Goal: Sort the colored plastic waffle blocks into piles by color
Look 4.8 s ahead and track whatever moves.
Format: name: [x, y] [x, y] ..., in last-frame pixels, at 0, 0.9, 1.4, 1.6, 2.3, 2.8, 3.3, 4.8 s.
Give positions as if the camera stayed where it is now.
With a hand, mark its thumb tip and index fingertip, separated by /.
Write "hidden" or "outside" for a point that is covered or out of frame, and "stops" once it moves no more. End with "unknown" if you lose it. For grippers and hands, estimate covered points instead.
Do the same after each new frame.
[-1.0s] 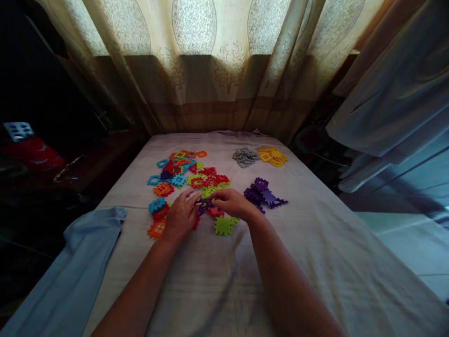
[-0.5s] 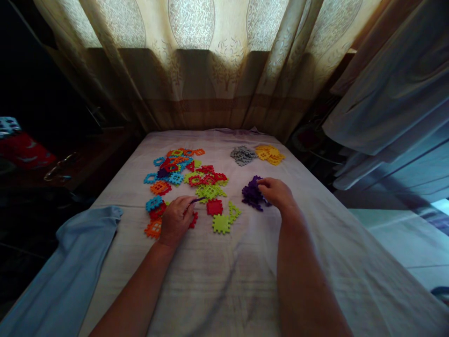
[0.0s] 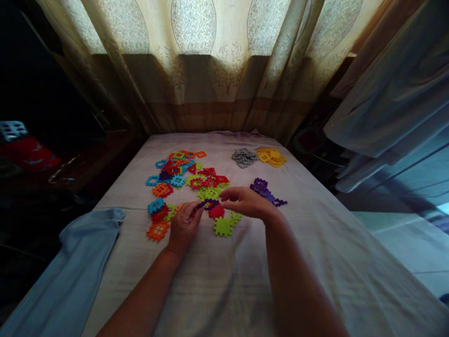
purple waffle block: [165, 175] [165, 176] [167, 177] [167, 176] [225, 185] hidden hidden hidden
pile of purple waffle blocks: [262, 191] [262, 191] [262, 191] [262, 191] [262, 191] [262, 191] [259, 197] [227, 182]
left hand: [201, 208]/[202, 204] [169, 181]/[163, 174] [168, 182]/[166, 180] [169, 181]/[165, 178] [221, 192]/[219, 188] [241, 185]/[239, 179] [215, 192]/[213, 185] [212, 163]/[206, 155]
right hand: [222, 203]/[219, 203] [269, 188]/[270, 188] [263, 186]/[261, 186] [263, 186]/[261, 186] [269, 183]/[265, 184] [275, 181]/[279, 180] [265, 182]/[267, 181] [221, 186]/[224, 174]

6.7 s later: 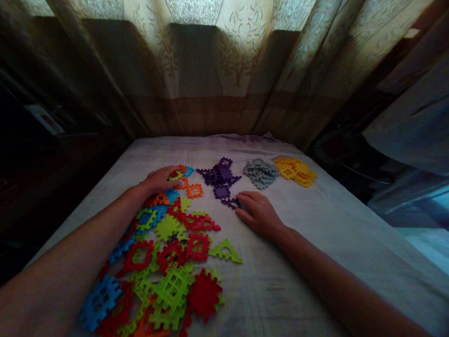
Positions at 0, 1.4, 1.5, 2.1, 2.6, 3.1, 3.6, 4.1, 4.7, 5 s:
pile of mixed-color waffle blocks: [165, 251] [173, 293] [169, 301] [175, 286] [183, 282] [182, 288] [177, 297] stops
red triangular waffle block: hidden hidden hidden hidden hidden hidden [275, 275] [283, 268] [322, 313] [322, 313]
solid red square waffle block: [204, 293] [204, 293] [204, 293] [204, 293] [204, 293] [204, 293] [204, 293] [204, 293] [237, 334] [234, 331]
left hand: [182, 181]/[179, 169] [164, 286]/[164, 243] [153, 315]/[148, 259] outside/[164, 281] [150, 272]/[135, 249] [203, 336]/[196, 289] [113, 327]/[128, 288] [121, 323]/[131, 286] [99, 317]/[110, 282] [106, 318]/[118, 284]
right hand: [236, 208]/[233, 199] [211, 249]/[213, 234] [212, 260]/[214, 236] [225, 312]/[224, 276] [248, 288]/[244, 256] [258, 297]/[250, 276] [294, 271]/[281, 255] [288, 277]/[279, 256] outside/[241, 321] outside/[231, 319]

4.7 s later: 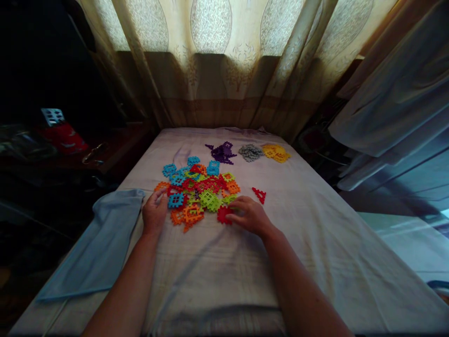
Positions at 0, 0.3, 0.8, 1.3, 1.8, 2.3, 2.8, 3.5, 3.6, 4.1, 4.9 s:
solid red square waffle block: [224, 215] [223, 213] [234, 193] [259, 189] [256, 185] [256, 185] [256, 185] [256, 185] [256, 185] hidden hidden
red waffle block: hidden hidden hidden hidden hidden hidden hidden [189, 220] [189, 218] [253, 181] [257, 185]
left hand: [165, 195]/[165, 190] [168, 195]/[168, 191] [169, 196]/[169, 191] [171, 196]/[171, 190] [194, 216]/[191, 195] [178, 204]/[176, 188] [178, 201]/[182, 190] [179, 202]/[182, 196] [179, 202]/[182, 196] [191, 210]/[196, 201] [197, 213]/[203, 203]
right hand: [226, 214]/[226, 208] [224, 223]/[222, 207] [239, 198]/[234, 197] [263, 193]/[264, 193] [239, 201]/[235, 197] [222, 199]/[217, 197] [198, 212]/[198, 213] [192, 229]/[195, 221] [192, 226]/[193, 224] [249, 184]/[250, 185] [222, 189]/[221, 189]

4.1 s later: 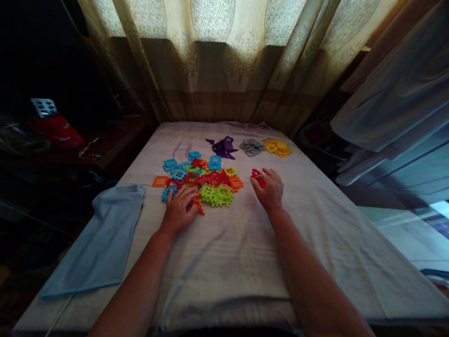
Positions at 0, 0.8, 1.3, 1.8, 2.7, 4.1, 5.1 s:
red triangular waffle block: [222, 178] [221, 175] [229, 169] [263, 173] [265, 176] hidden hidden
red waffle block: hidden hidden [212, 183] [212, 183] [213, 185] [262, 178] hidden
red waffle block: hidden hidden hidden [214, 173] [214, 173] [217, 174] [228, 168]
left hand: [194, 204]/[199, 196] [200, 207]/[206, 197] [203, 206]/[206, 202] [204, 207]/[208, 205] [204, 207]/[207, 205] [202, 203]/[205, 202] [201, 203]/[205, 202]
right hand: [252, 178]/[253, 179] [225, 184]/[223, 183] [232, 176]/[228, 175] [265, 177]/[265, 173] [211, 189]/[213, 181] [225, 179]/[220, 175] [231, 172]/[230, 171]

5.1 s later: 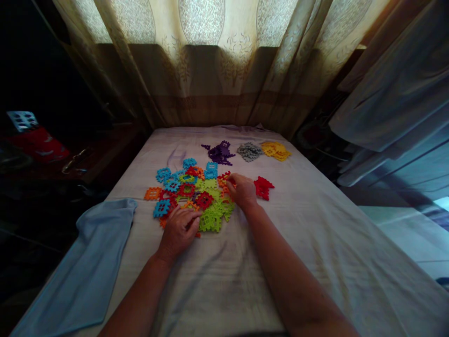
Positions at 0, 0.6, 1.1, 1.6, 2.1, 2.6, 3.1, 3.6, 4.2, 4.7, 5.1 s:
red waffle block: [224, 177] [253, 178] [253, 179] [253, 179] hidden hidden hidden hidden hidden hidden hidden
red square waffle block: [203, 200] [203, 200] [201, 201] [213, 191] [265, 185] [263, 187] hidden hidden hidden hidden hidden
red square waffle block: hidden hidden hidden hidden [170, 208] [167, 208] [185, 204] [199, 205] [262, 187] hidden hidden
left hand: [197, 218]/[201, 216] [197, 218]/[201, 216] [197, 218]/[201, 216] [178, 208]/[182, 205] [160, 207]/[162, 201] [171, 211]/[166, 206] [188, 211]/[190, 205] [199, 216]/[200, 206] [164, 206]/[164, 198] [166, 208]/[167, 206] [172, 208]/[173, 205]
right hand: [228, 181]/[227, 180] [260, 178]/[258, 175] [202, 200]/[206, 194] [218, 187]/[214, 184] [272, 182]/[272, 181] [272, 176]/[270, 176] [214, 189]/[211, 190] [205, 199]/[200, 199] [271, 181]/[270, 180] [261, 178]/[261, 176] [243, 178]/[239, 179]

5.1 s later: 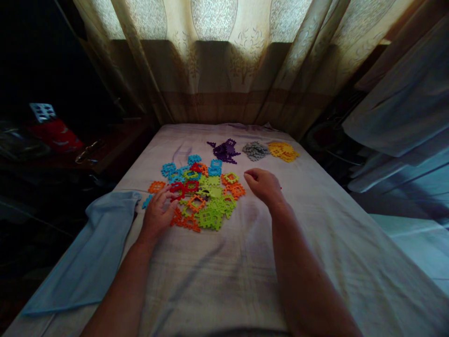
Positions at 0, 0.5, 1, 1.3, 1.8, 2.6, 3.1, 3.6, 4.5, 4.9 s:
red waffle block: [175, 198] [200, 194] [245, 186] [268, 182] hidden hidden hidden hidden hidden hidden
red ring waffle block: [177, 188] [177, 188] [177, 188] [176, 184] [209, 189] [274, 174] [267, 182] hidden hidden hidden
red square frame waffle block: [191, 187] [191, 187] [191, 187] [191, 187] [191, 187] [191, 187] [188, 189] [205, 190] [271, 177] [271, 177]
left hand: [175, 201]/[176, 199] [193, 207]/[193, 198] [170, 192]/[167, 182] [170, 187]/[169, 184] [199, 196]/[193, 187] [185, 192]/[185, 186] [187, 194]/[188, 191] [202, 199]/[204, 195] [196, 197]/[198, 187] [193, 175]/[194, 171]
right hand: [246, 176]/[243, 177] [207, 196]/[205, 194] unknown

